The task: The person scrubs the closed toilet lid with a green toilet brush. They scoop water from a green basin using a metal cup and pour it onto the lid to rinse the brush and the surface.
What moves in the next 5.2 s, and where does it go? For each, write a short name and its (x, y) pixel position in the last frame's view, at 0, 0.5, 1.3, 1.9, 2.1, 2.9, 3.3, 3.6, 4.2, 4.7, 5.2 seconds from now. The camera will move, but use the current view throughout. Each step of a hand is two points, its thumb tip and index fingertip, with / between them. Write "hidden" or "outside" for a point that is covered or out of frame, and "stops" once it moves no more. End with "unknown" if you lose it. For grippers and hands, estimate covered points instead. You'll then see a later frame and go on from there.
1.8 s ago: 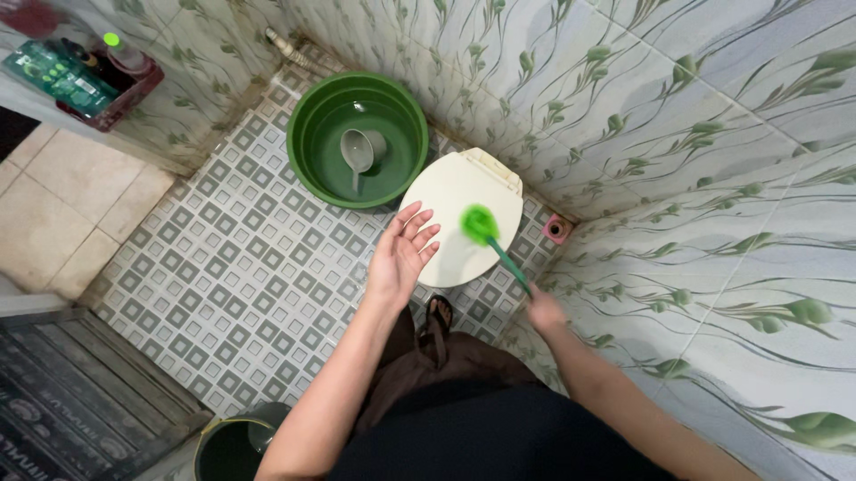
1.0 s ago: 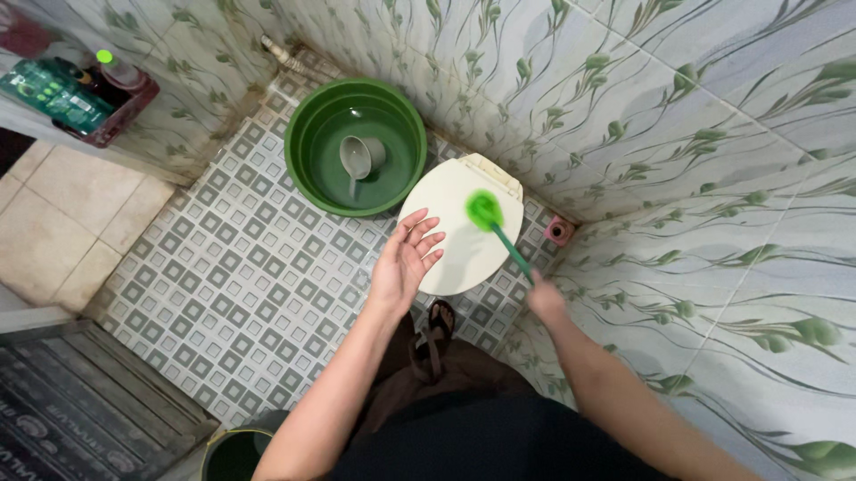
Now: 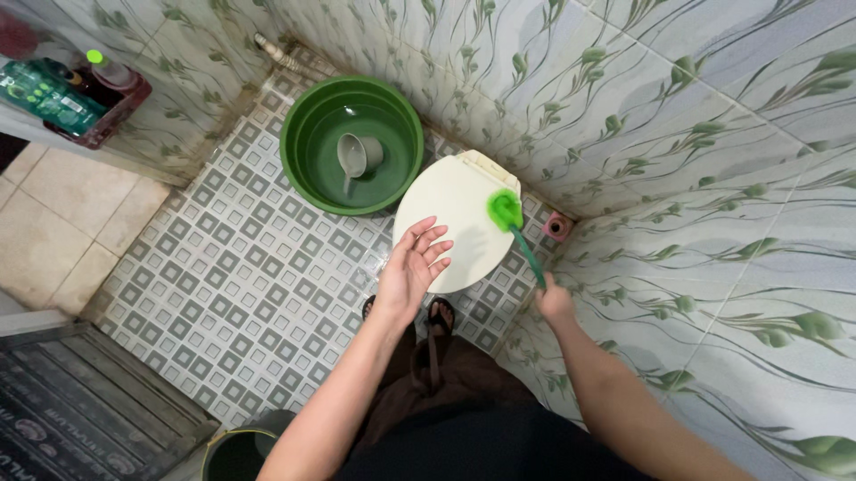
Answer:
green toilet brush: (518, 234) (453, 180) (432, 248) (460, 271) (429, 278) (414, 287) (435, 290) (433, 278) (453, 266) (446, 297) (463, 287)
left hand: (410, 233)/(434, 220) (391, 246)/(416, 231) (382, 265)/(408, 254) (344, 299)/(372, 287) (346, 300)/(374, 289) (340, 314)/(367, 303) (340, 315)/(366, 306) (345, 314)/(373, 303) (344, 313)/(372, 307) (360, 301)/(386, 296) (387, 278)/(413, 272)
right hand: (537, 288)/(544, 268) (476, 221)/(473, 204) (456, 295)/(456, 280) (457, 311)/(462, 305) (430, 325)/(438, 322) (439, 341)/(436, 324) (447, 342)/(447, 329) (437, 333)/(444, 320) (448, 311)/(455, 298) (434, 346)/(445, 333) (450, 332)/(462, 321)

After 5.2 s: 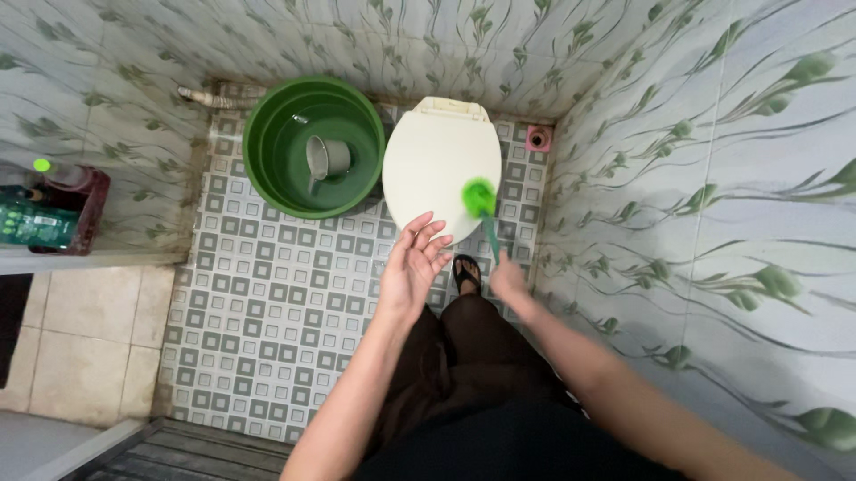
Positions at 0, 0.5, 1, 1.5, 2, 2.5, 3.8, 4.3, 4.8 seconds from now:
green toilet brush: (487, 220) (483, 154) (485, 209) (466, 176) (447, 154) (446, 218) (398, 171) (443, 243) (452, 237)
left hand: (409, 233)/(430, 217) (416, 207)/(436, 192) (418, 190)/(439, 176) (413, 201)/(431, 184) (404, 210)/(422, 193) (384, 212)/(400, 192) (337, 281)/(355, 260) (352, 288)/(371, 268) (378, 281)/(396, 261)
right hand: (496, 268)/(502, 252) (492, 197)/(496, 180) (500, 265)/(501, 246) (489, 230)/(488, 213) (465, 212)/(466, 187) (477, 268)/(472, 252) (429, 220)/(423, 205) (484, 289)/(473, 275) (493, 286)/(487, 265)

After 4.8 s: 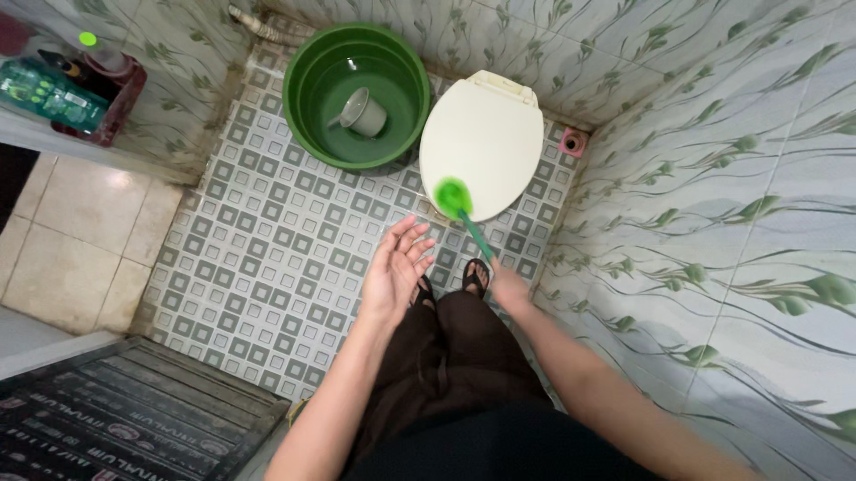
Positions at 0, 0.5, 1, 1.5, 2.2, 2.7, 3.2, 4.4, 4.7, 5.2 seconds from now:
green toilet brush: (465, 218) (469, 178) (483, 223) (490, 228) (517, 197) (530, 142) (553, 179) (551, 146) (536, 167) (509, 153)
left hand: (390, 234)/(413, 219) (408, 232)/(431, 219) (399, 235)/(423, 223) (410, 231)/(436, 221) (441, 212)/(466, 202) (486, 156)/(512, 144) (501, 136)/(527, 119) (533, 132)/(560, 117) (515, 144)/(539, 126) (468, 170)/(490, 151)
right hand: (493, 276)/(492, 254) (490, 228)/(489, 215) (499, 283)/(503, 264) (499, 292)/(503, 275) (529, 256)/(535, 236) (547, 188)/(547, 176) (577, 229)/(576, 210) (564, 194)/(565, 179) (559, 214)/(553, 200) (535, 204)/(530, 189)

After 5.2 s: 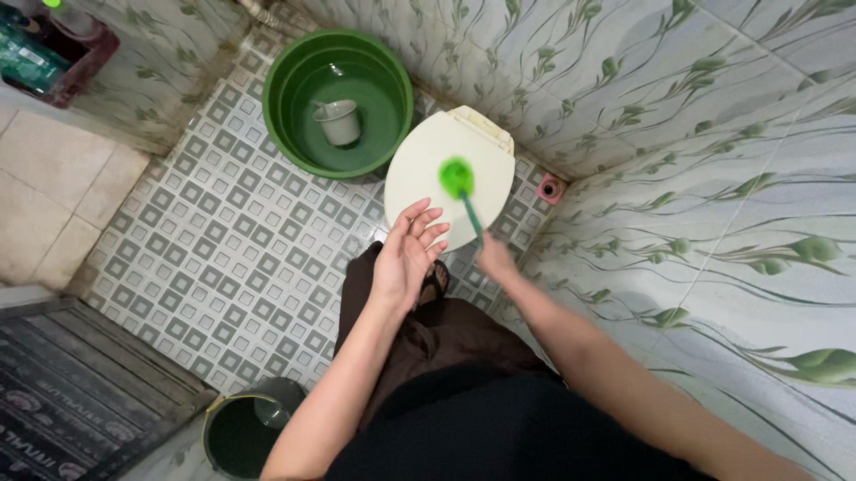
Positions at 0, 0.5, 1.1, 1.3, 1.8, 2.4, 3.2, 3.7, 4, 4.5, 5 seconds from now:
green toilet brush: (465, 198) (446, 145) (435, 150) (434, 144) (415, 174) (412, 229) (407, 252) (401, 228) (415, 260) (410, 258) (399, 206)
left hand: (403, 217)/(427, 202) (386, 214)/(411, 201) (342, 175)/(369, 163) (342, 176)/(369, 164) (343, 201)/(368, 186) (319, 228)/(344, 211) (296, 248)/(325, 237) (291, 259)/(319, 248) (295, 257)/(322, 247) stops
right hand: (483, 249)/(481, 233) (459, 189)/(461, 177) (450, 200)/(451, 186) (448, 189)/(448, 175) (439, 219)/(435, 206) (444, 280)/(442, 267) (423, 319)/(428, 298) (412, 296)/(418, 279) (427, 324)/(430, 306) (418, 324)/(424, 309) (415, 261)/(414, 247)

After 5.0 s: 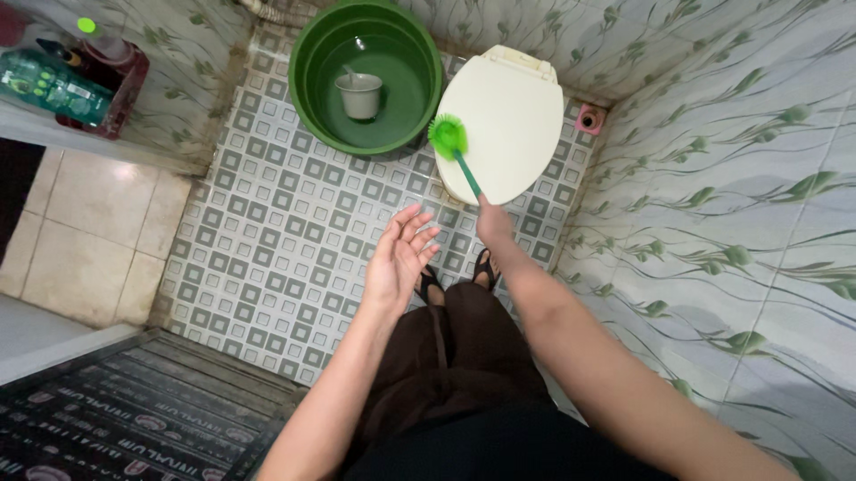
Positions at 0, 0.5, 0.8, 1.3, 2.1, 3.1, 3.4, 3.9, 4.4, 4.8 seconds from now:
green toilet brush: (459, 156) (501, 216) (477, 151) (509, 209) (482, 176) (449, 152) (481, 211) (488, 101) (510, 143) (523, 133)
left hand: (395, 223)/(417, 208) (400, 221)/(423, 206) (412, 215)/(437, 202) (395, 233)/(416, 220) (396, 234)/(419, 221) (371, 225)/(394, 209) (381, 207)/(403, 191) (415, 181)/(436, 167) (453, 150)/(475, 136) (465, 146)/(487, 131)
right hand: (487, 213)/(482, 197) (522, 283)/(524, 264) (494, 207)/(499, 187) (519, 276)/(528, 252) (488, 248)/(497, 223) (476, 214)/(473, 188) (510, 273)/(511, 250) (511, 160)/(508, 143) (533, 209)/(535, 184) (547, 194)/(547, 171)

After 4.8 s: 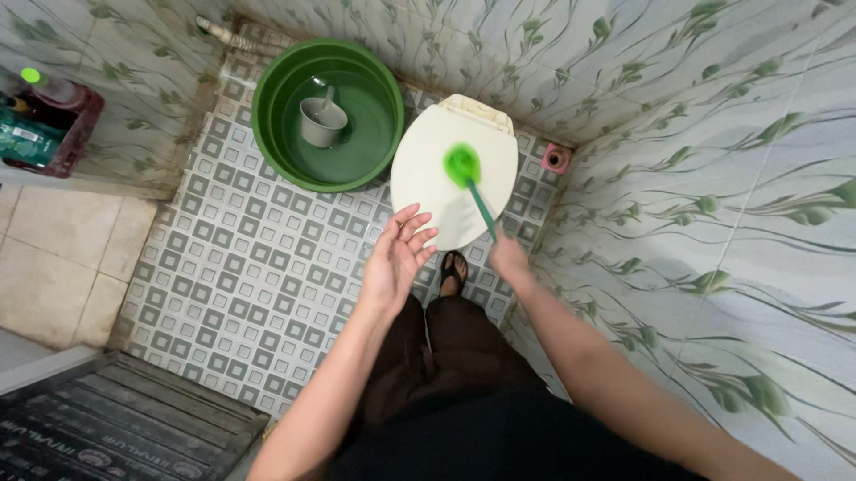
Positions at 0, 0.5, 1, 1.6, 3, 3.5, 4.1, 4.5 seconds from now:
green toilet brush: (473, 188) (479, 159) (492, 230) (504, 229) (473, 194) (444, 148) (426, 200) (414, 186)
left hand: (394, 223)/(417, 209) (410, 222)/(435, 208) (416, 217)/(441, 206) (427, 219)/(452, 209) (405, 237)/(429, 222) (386, 245)/(407, 228) (349, 262)/(369, 243) (336, 275)/(359, 257)
right hand: (496, 247)/(497, 224) (498, 205)/(496, 190) (508, 295)/(512, 276) (511, 292)/(516, 276) (494, 261)/(496, 239) (468, 197)/(465, 183) (460, 256)/(458, 234) (441, 251)/(438, 227)

